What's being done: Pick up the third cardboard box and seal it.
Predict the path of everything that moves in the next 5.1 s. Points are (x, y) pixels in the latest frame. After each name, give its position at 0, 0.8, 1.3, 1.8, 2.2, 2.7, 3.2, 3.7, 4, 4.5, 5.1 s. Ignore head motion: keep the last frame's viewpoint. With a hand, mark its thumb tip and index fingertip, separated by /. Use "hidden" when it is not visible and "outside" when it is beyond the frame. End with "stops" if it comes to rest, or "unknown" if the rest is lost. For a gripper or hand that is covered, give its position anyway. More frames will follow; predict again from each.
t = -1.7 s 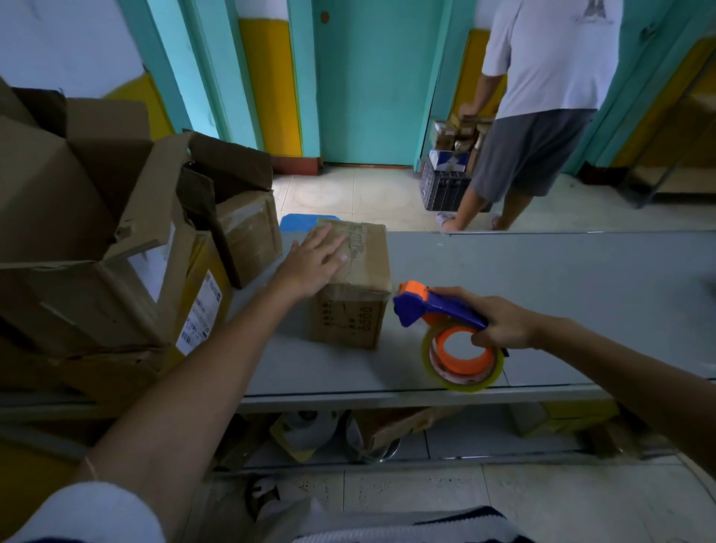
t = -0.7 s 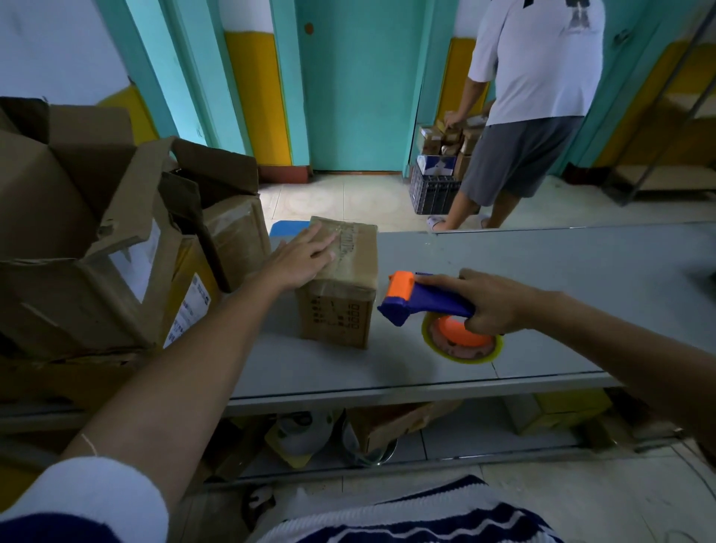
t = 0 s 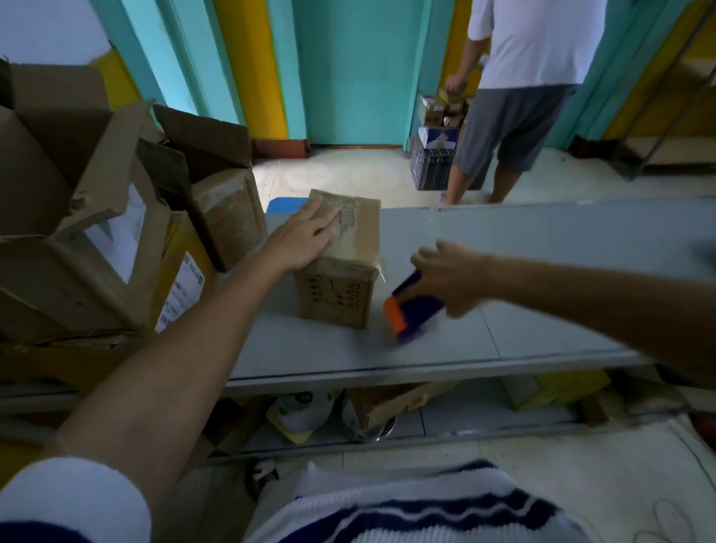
small brown cardboard box with printed characters: (339, 260) (334, 254) (334, 254) (330, 254) (332, 254) (331, 253) (335, 253) (336, 204) (408, 169) (703, 186) outside
blue and orange tape dispenser: (420, 307) (472, 306) stops
left hand: (333, 227)/(336, 204) (293, 215)/(292, 192) (280, 237)/(285, 221) (297, 265)/(296, 240) (292, 264)/(297, 241) (297, 266)/(290, 257) (313, 271)/(284, 235) (321, 227)/(296, 191) (388, 191)/(362, 139) outside/(671, 148) outside
right hand: (430, 311)/(385, 293) (469, 318)/(436, 277) (390, 234)/(386, 235) (358, 265)/(357, 238) (358, 271)/(362, 245) (353, 258)/(362, 255) (380, 187)/(380, 187) (352, 194)/(378, 151) (435, 122)/(440, 105) outside outside

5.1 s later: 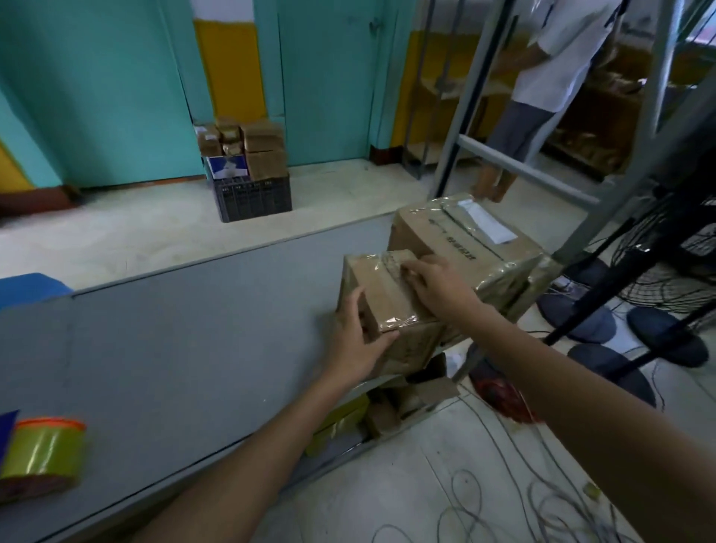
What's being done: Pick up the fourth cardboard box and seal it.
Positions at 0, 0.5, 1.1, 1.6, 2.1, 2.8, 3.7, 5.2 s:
left hand: (397, 329)/(365, 281) (391, 317)/(352, 264) outside unknown
right hand: (411, 275)/(406, 266) (390, 253)/(380, 219) outside outside unknown

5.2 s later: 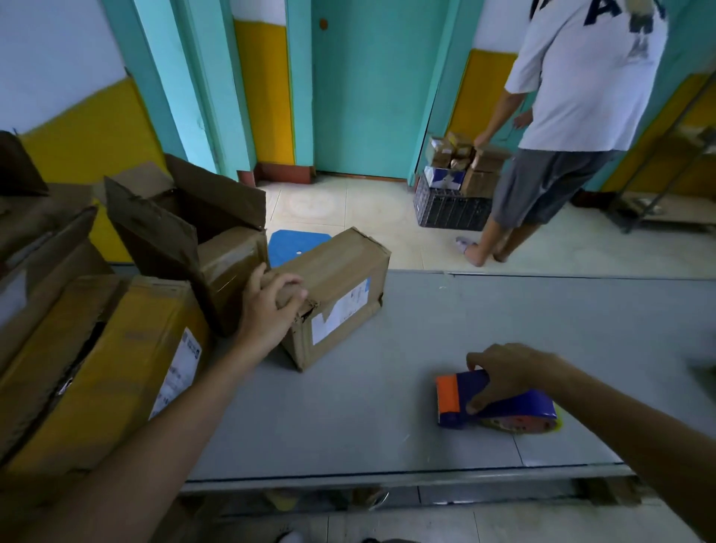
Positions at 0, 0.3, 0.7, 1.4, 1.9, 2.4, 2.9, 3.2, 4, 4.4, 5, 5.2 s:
blue and orange tape dispenser: (497, 402) (490, 395) (448, 316) (310, 298) (312, 298) (307, 276) (314, 289) (307, 300) (346, 295) (349, 303) (353, 305) (355, 303)
oblong brown cardboard box with white label: (330, 297) (326, 299) (321, 321) (343, 354) stops
left hand: (305, 292)/(304, 283) (310, 333)/(300, 283) (289, 353)/(295, 306) (275, 355)/(281, 338) (255, 323)/(270, 322) (243, 294)/(257, 298) (252, 308)/(260, 316) (251, 321)/(260, 335) (255, 342)/(255, 360) (275, 342)/(282, 352) (329, 370)/(302, 276) (325, 365)/(298, 273)
right hand: (469, 413)/(471, 371) (474, 417)/(448, 370) (426, 343)/(391, 302) (304, 314)/(271, 270) (310, 313)/(274, 269) (306, 294)/(267, 244) (312, 306)/(273, 258) (300, 318)/(269, 273) (340, 314)/(301, 272) (336, 325)/(302, 284) (348, 327)/(307, 287) (346, 308)/(299, 273)

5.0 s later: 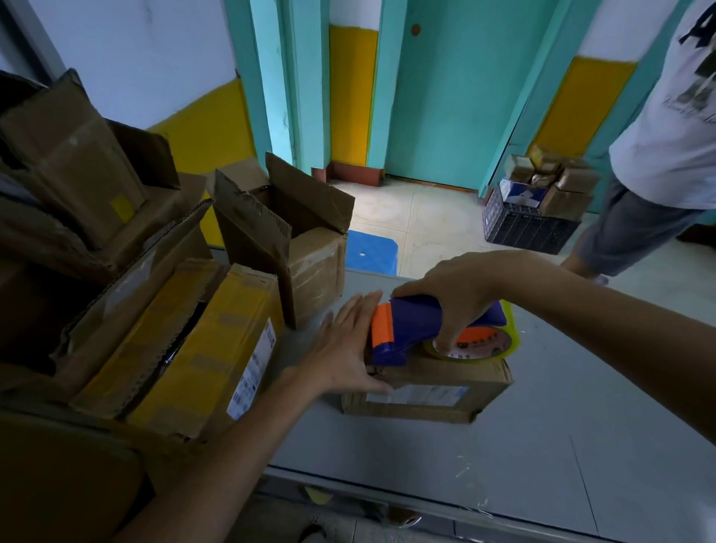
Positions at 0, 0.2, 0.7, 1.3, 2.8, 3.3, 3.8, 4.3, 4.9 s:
blue and orange tape dispenser: (441, 327) (441, 325) (443, 325) (570, 337) (590, 398) (562, 360) (562, 323) (542, 322) (557, 333)
oblong brown cardboard box with white label: (425, 378) (425, 376) (426, 376) (420, 359) (418, 359) (419, 367) (420, 386) (423, 394) (414, 351)
left hand: (399, 386)/(382, 286) (395, 379)/(379, 282) (393, 381)/(386, 297) (378, 377)/(375, 290) (409, 300)/(386, 263) (381, 330)/(371, 332) (377, 334)/(359, 295) (485, 376)/(458, 346) (463, 411)/(500, 369)
right hand: (428, 347)/(387, 298) (426, 327)/(382, 283) (431, 327)/(387, 286) (567, 351)/(530, 298) (583, 388)/(531, 362) (561, 359)/(512, 323) (556, 321)/(514, 279) (534, 318)/(497, 271) (550, 329)/(510, 281)

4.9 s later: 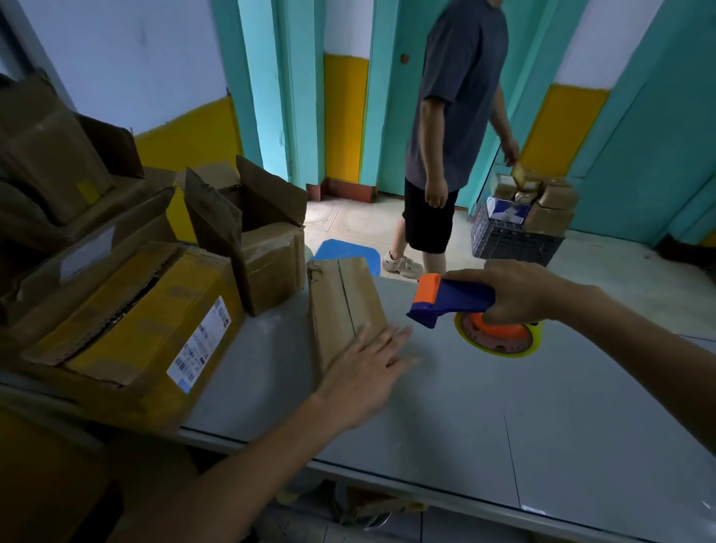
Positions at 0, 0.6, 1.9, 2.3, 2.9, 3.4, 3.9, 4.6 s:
blue and orange tape dispenser: (474, 309) (462, 299) (412, 320) (421, 327) (456, 348) (484, 352) (468, 356) (488, 356)
oblong brown cardboard box with white label: (349, 327) (364, 323) (372, 316) (372, 316) (372, 316) (372, 316) (372, 316) (368, 307)
left hand: (389, 380)/(424, 342) (390, 366)/(406, 327) (354, 321)/(361, 326) (354, 326)/(361, 333) (326, 328)/(327, 339) (334, 332)/(334, 345) (333, 289)/(328, 275) (400, 321)/(402, 293)
right hand: (469, 306)/(435, 262) (454, 298)/(428, 252) (411, 343)/(379, 273) (419, 354)/(388, 281) (460, 378)/(425, 302) (483, 377)/(452, 313) (466, 380)/(439, 318) (491, 383)/(463, 318)

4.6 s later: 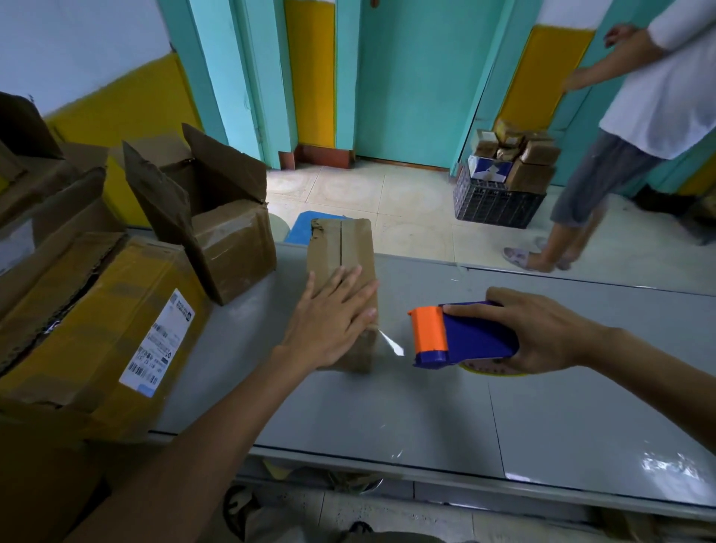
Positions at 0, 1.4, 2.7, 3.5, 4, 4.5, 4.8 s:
blue and orange tape dispenser: (470, 337) (452, 386) (452, 386) (452, 386) (454, 388) (472, 400) (484, 344)
oblong brown cardboard box with white label: (341, 291) (340, 297) (338, 295) (338, 291) (330, 291) (322, 317) (317, 319)
left hand: (375, 304)/(377, 273) (296, 333)/(312, 307) (321, 327)/(304, 312) (307, 331)/(303, 310) (318, 285)/(299, 252) (257, 320)/(297, 281) (338, 303)/(305, 279)
right hand: (473, 366)/(442, 298) (380, 334)/(367, 315) (351, 329)/(372, 316) (367, 329)/(368, 313) (449, 408)/(418, 344) (451, 402)/(415, 364) (480, 347)/(416, 311)

